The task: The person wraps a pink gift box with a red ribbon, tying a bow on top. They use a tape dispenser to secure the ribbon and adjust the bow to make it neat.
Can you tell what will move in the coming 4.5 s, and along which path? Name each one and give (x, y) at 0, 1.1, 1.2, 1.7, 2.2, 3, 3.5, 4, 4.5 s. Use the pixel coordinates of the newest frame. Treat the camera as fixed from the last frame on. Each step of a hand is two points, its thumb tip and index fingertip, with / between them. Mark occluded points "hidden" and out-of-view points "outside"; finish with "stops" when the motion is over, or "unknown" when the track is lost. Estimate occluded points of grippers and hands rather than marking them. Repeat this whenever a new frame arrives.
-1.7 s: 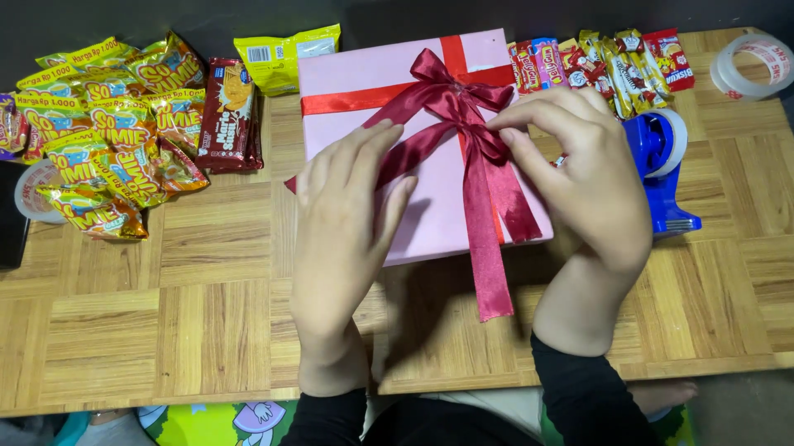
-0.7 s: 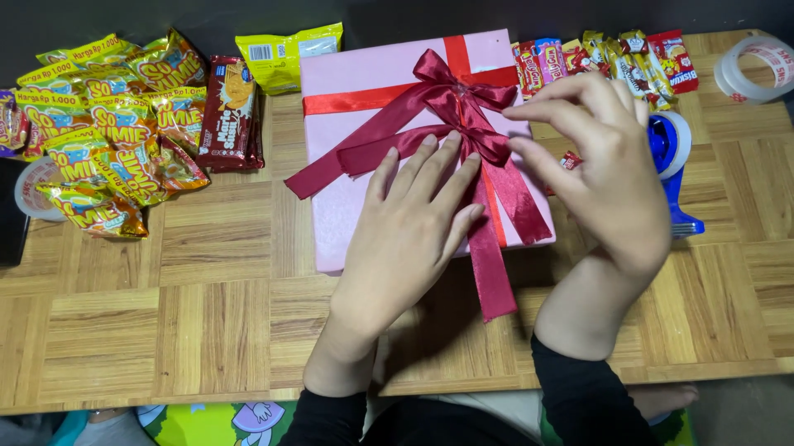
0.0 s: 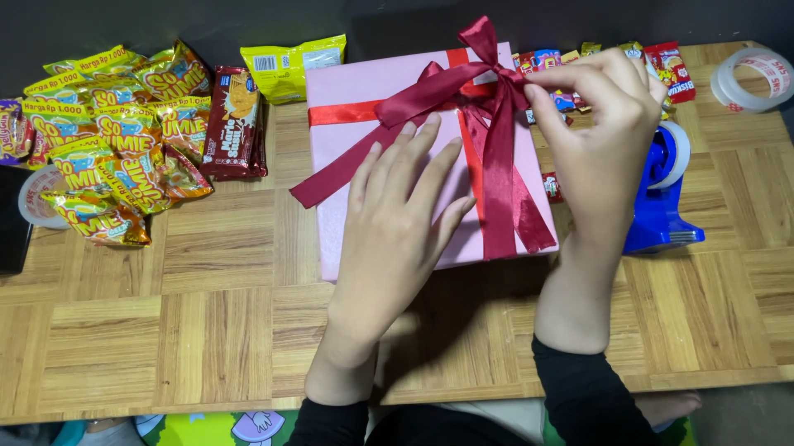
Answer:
dark red satin ribbon bow: (499, 72) (473, 79) (474, 77) (505, 64) (502, 71) (469, 70) (468, 71) (468, 72) (460, 61)
left hand: (473, 199)/(453, 141) (502, 227)/(491, 166) (529, 243)/(522, 188) (522, 249)/(514, 195) (522, 250)/(514, 197) (497, 258)/(496, 235) (485, 224)/(488, 203) (500, 244)/(489, 223) (415, 185)/(400, 157)
right hand: (526, 89)/(530, 81) (535, 114)/(484, 84) (531, 114)/(483, 90) (579, 113)/(518, 95) (558, 108)/(516, 107) (521, 117)/(509, 78) (495, 158)/(496, 79) (533, 114)/(506, 88) (480, 92)/(451, 72)

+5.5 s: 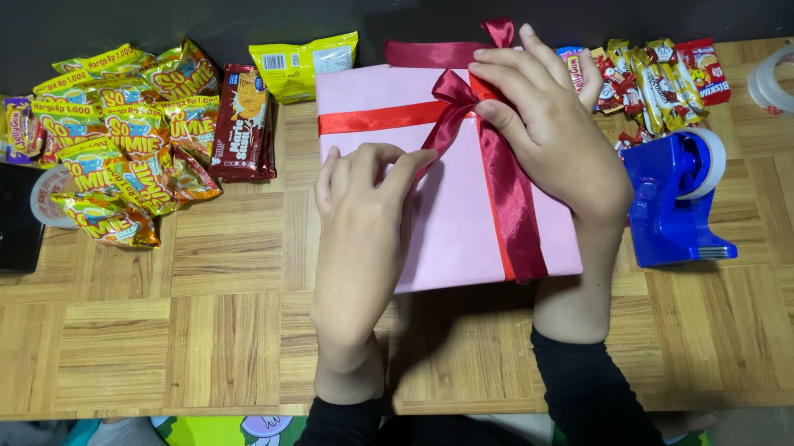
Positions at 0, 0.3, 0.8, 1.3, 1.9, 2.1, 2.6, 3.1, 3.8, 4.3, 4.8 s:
dark red satin ribbon bow: (499, 47) (491, 45) (460, 52) (471, 66) (488, 62) (481, 72) (481, 80) (491, 86) stops
left hand: (417, 191)/(429, 152) (421, 187)/(429, 160) (423, 189)/(431, 162) (430, 181)/(429, 157) (405, 179)/(409, 151) (414, 184)/(421, 150) (411, 177)/(399, 150) (485, 229)/(490, 172) (544, 288)/(564, 245) (555, 274)/(559, 253) (551, 289)/(557, 211)
right hand: (475, 109)/(473, 72) (479, 102)/(471, 71) (453, 66)/(459, 62) (471, 93)/(469, 86) (511, 78)/(502, 66) (505, 83)/(491, 77) (509, 87)/(498, 78) (550, 144)/(550, 121) (546, 187)/(530, 156) (547, 196)/(528, 174) (517, 121)/(506, 97)

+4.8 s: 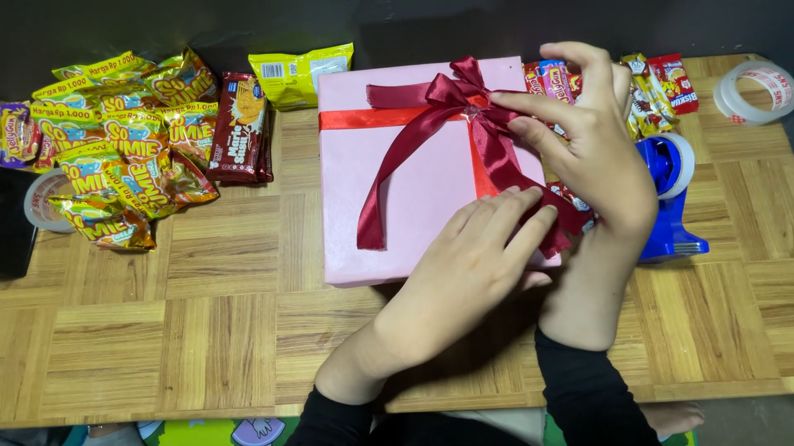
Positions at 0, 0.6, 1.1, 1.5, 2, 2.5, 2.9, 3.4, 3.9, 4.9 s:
left hand: (543, 278)/(548, 203) (546, 281)/(557, 212) (648, 378)/(628, 361) (634, 364)/(637, 340) (630, 262)/(660, 228) (622, 252)/(656, 224) (624, 256)/(657, 224) (603, 339)/(615, 325) (533, 242)/(545, 232) (465, 85)/(484, 67)
right hand: (508, 121)/(498, 99) (513, 112)/(504, 90) (643, 106)/(637, 86) (713, 172)/(721, 158) (674, 223)/(678, 222) (674, 248)/(676, 250) (675, 268)/(681, 258) (671, 256)/(677, 217) (550, 229)/(580, 177) (572, 44)/(585, 22)

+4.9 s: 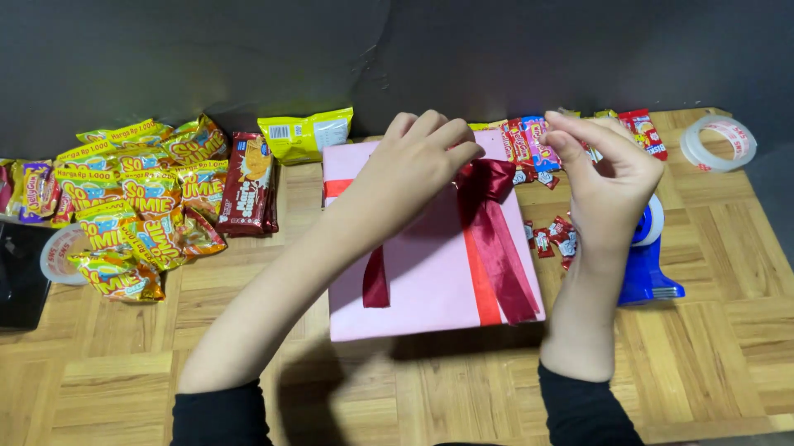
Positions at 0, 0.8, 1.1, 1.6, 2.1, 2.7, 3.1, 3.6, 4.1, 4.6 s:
dark red satin ribbon bow: (471, 168) (456, 148) (460, 149) (459, 153) (463, 152) (465, 154) stops
left hand: (453, 165)/(469, 150) (437, 142)/(439, 138) (444, 151)/(441, 153) (445, 152)/(455, 140) (446, 168)/(464, 156) (447, 161)/(455, 164) (443, 158)/(457, 154) (457, 171)/(464, 160) (456, 170)/(465, 170) (450, 168)/(463, 172)
right hand: (545, 133)/(555, 116) (508, 151)/(511, 141) (492, 150)/(493, 138) (501, 130)/(566, 68) (501, 141)/(506, 133) (493, 143)/(534, 86) (490, 143)/(524, 93) (483, 146)/(513, 101) (479, 152)/(505, 105) (512, 131)/(503, 119)

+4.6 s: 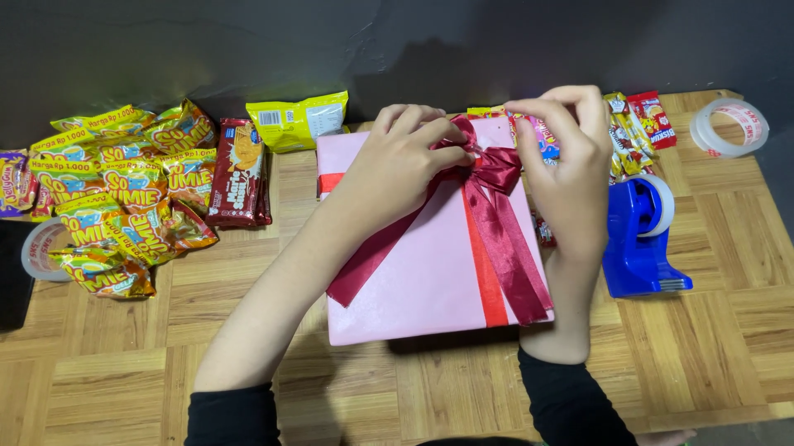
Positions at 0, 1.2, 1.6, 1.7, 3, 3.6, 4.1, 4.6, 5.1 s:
left hand: (451, 162)/(465, 166) (435, 152)/(449, 150) (423, 144)/(455, 115) (428, 144)/(452, 118) (403, 137)/(433, 96) (444, 156)/(438, 126) (440, 147)/(443, 115) (439, 143)/(439, 115) (441, 152)/(440, 120)
right hand: (519, 120)/(509, 108) (544, 145)/(489, 123) (505, 138)/(467, 128) (500, 139)/(460, 132) (563, 174)/(517, 158) (505, 155)/(491, 138) (511, 169)/(513, 148) (479, 196)/(453, 184) (490, 187)/(455, 181)

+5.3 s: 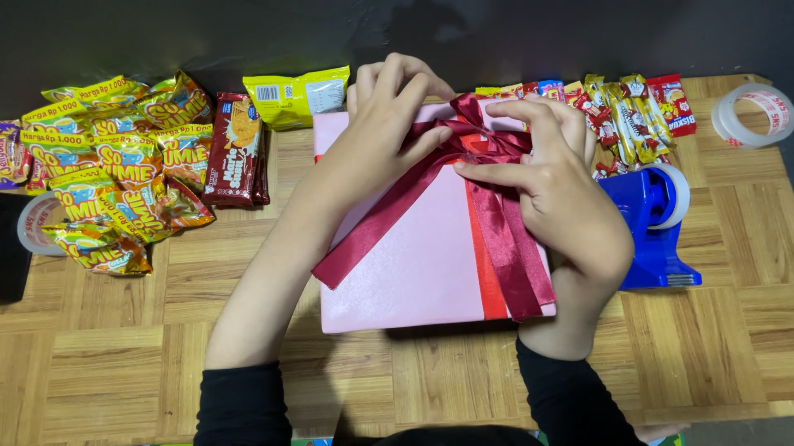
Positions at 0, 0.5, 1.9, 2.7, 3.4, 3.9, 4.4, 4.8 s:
left hand: (447, 132)/(447, 101) (456, 155)/(467, 160) (452, 146)/(475, 132) (430, 127)/(445, 112) (436, 125)/(458, 101) (418, 135)/(453, 108) (432, 136)/(459, 139) (437, 137)/(457, 141)
right hand: (495, 181)/(455, 171) (552, 143)/(494, 121) (587, 183)/(512, 148) (516, 155)/(475, 143) (545, 136)/(544, 127) (589, 173)/(516, 154) (534, 176)/(492, 169) (502, 167)/(474, 151)

